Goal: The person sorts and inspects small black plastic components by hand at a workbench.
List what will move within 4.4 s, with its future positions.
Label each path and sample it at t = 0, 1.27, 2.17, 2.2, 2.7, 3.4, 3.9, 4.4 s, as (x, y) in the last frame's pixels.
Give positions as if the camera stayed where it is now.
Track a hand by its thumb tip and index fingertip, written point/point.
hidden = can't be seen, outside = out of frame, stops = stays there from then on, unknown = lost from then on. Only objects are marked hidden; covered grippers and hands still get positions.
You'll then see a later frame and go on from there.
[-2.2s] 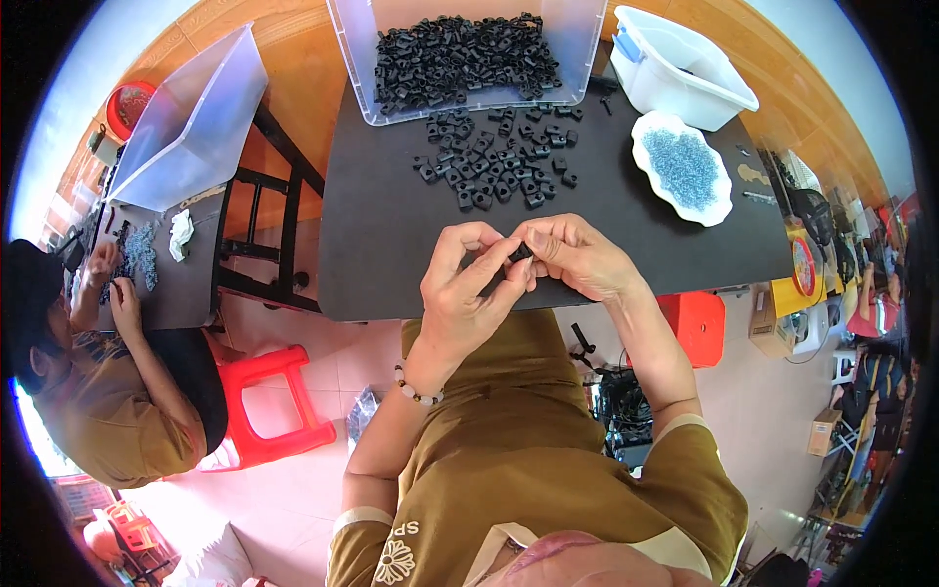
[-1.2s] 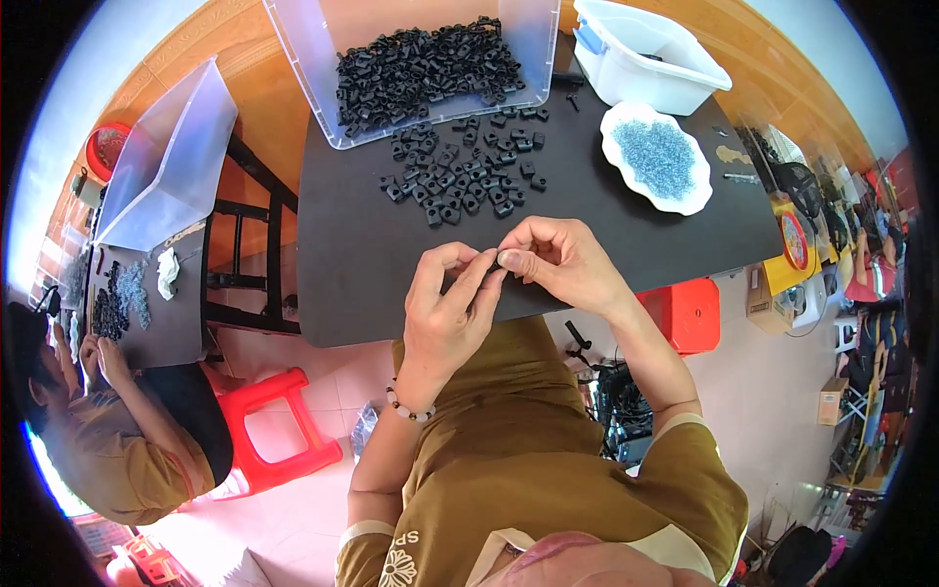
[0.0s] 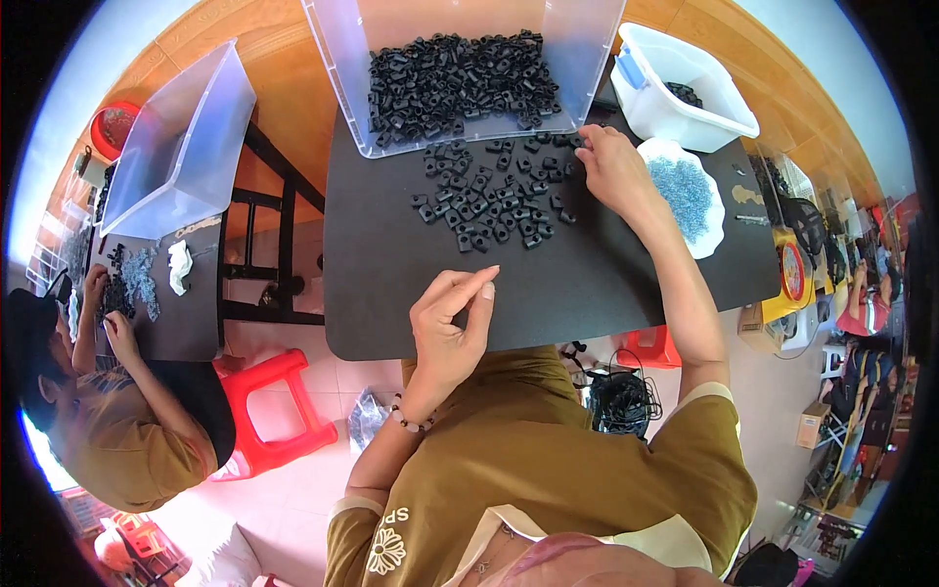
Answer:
left hand: (486, 287)/(494, 267) (466, 268)/(470, 243) (442, 106)/(427, 93) (446, 106)/(434, 94) (440, 132)/(455, 136) (470, 196)/(448, 160) (432, 231)/(401, 193) (388, 256)/(370, 222)
right hand: (587, 148)/(584, 134) (522, 169)/(520, 155) (505, 97)/(505, 93) (505, 97)/(505, 93) (496, 132)/(486, 132) (500, 180)/(489, 162) (504, 286)/(486, 207) (445, 285)/(438, 256)

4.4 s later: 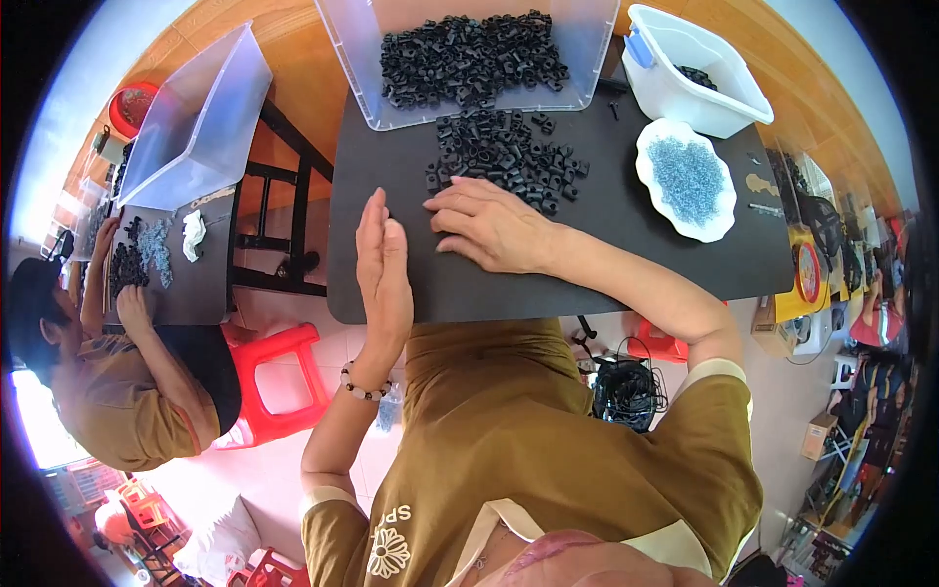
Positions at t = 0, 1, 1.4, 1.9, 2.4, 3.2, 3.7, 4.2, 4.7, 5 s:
pile of black plastic components: (502, 161) (491, 155) (501, 156) (500, 162) (502, 166) (505, 184) stops
left hand: (387, 222)/(374, 190) (409, 67)/(388, 52) (425, 76)/(425, 76) (445, 125)/(456, 125) (426, 152)/(415, 125) (427, 225)/(429, 193) (421, 235)/(428, 213) (424, 237)/(428, 216) (442, 254)/(460, 234) (442, 254)/(457, 232)
right hand: (446, 254)/(440, 226) (494, 145)/(495, 126) (508, 105)/(499, 94) (515, 111)/(499, 93) (514, 123)/(503, 108) (661, 156)/(650, 146) (667, 286)/(640, 268) (657, 535)/(652, 543) (545, 213)/(532, 206) (474, 146)/(469, 131)

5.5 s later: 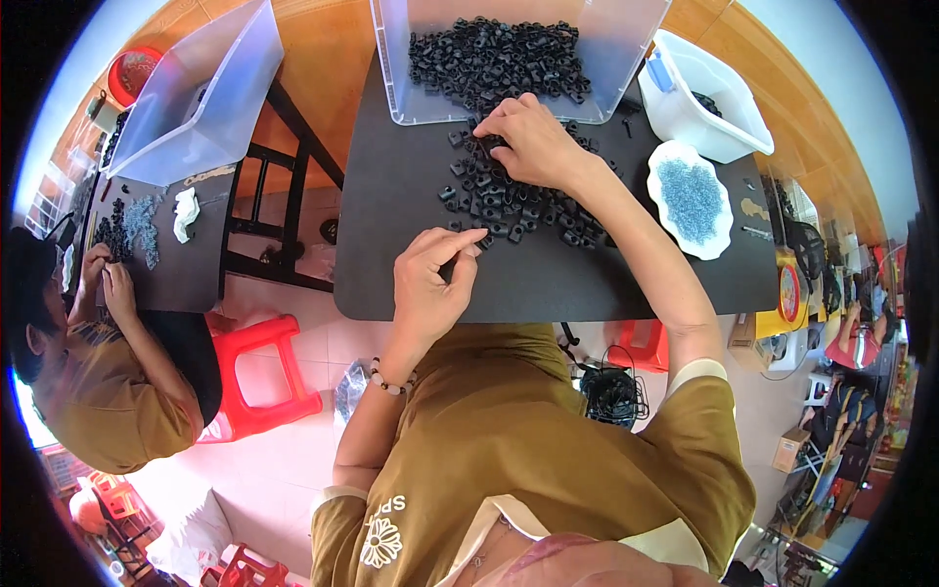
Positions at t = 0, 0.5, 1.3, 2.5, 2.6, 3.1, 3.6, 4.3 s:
right hand: (500, 152)/(486, 135) (494, 156)/(491, 144) (488, 157)/(483, 144) (477, 154)/(479, 148) (469, 158)/(472, 150) (485, 142)/(492, 134) (641, 122)/(648, 120) (587, 49)/(587, 55)

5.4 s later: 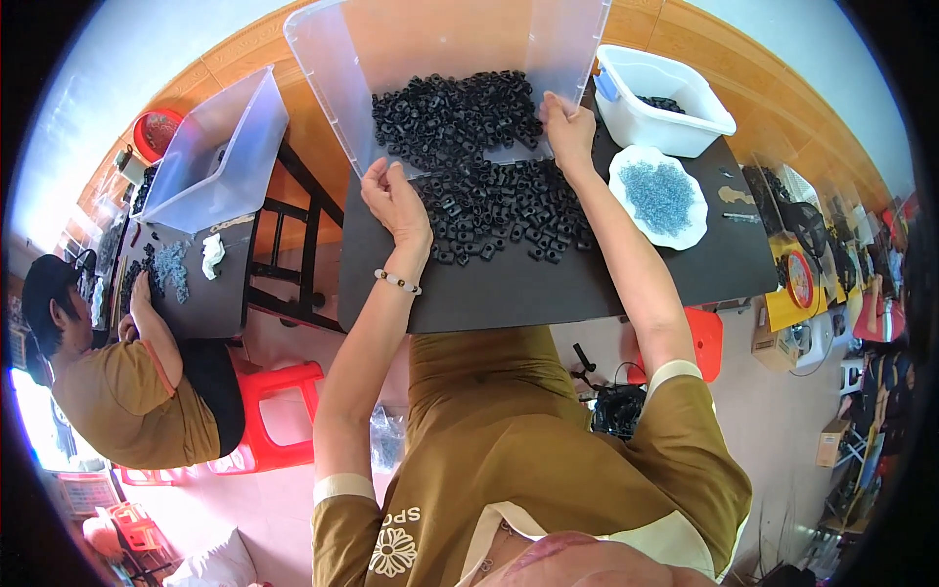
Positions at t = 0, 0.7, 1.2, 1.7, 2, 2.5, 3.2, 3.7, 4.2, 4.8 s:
large clear plastic bin: (448, 81) (469, 80) (473, 81) (484, 73) (487, 73) (495, 69) (490, 76) (451, 76) stops
left hand: (395, 162)/(380, 161) (361, 166)/(369, 159) (374, 165)/(382, 154) (382, 165)/(382, 153) (380, 151)/(384, 146) (398, 150)/(403, 143) (404, 135)/(404, 128) (435, 141)/(433, 136) (442, 146)/(447, 137) (436, 141)/(450, 145)
right hand: (543, 97)/(542, 101) (550, 97)/(545, 100) (551, 96)/(543, 101) (554, 95)/(547, 99) (558, 94)/(553, 98) (565, 93)/(558, 97) (551, 100)/(545, 102) (539, 76)/(538, 80) (534, 62)/(536, 63) (533, 68)/(534, 75)

